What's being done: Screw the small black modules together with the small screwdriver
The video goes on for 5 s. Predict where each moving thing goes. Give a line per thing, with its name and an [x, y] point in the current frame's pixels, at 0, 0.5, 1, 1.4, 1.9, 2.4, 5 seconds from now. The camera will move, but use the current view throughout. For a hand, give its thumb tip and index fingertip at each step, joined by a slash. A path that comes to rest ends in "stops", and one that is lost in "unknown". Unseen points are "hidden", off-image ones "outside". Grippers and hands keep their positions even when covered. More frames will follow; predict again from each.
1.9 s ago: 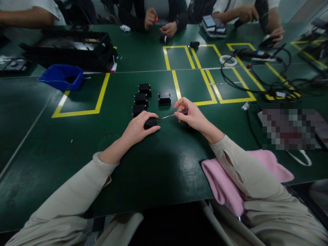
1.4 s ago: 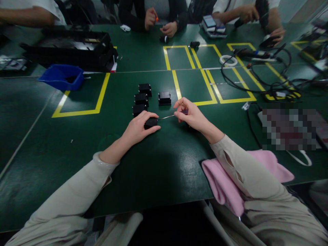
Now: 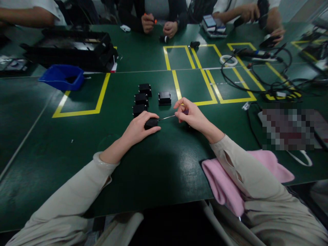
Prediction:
small screwdriver: [175, 115] [177, 115] [177, 113] [177, 113] [179, 108] [180, 108] [180, 106]
left hand: [160, 127]/[158, 120] [159, 128]/[159, 118] [158, 129]/[158, 121] [157, 130]/[156, 121] [157, 125]/[157, 119] [158, 123]/[158, 121] [75, 129]/[69, 123]
right hand: [174, 114]/[176, 109] [179, 112]/[179, 107] [178, 109]/[180, 106] [178, 109]/[180, 106] [182, 105]/[184, 102] [184, 103]/[186, 101] [182, 100]/[185, 103]

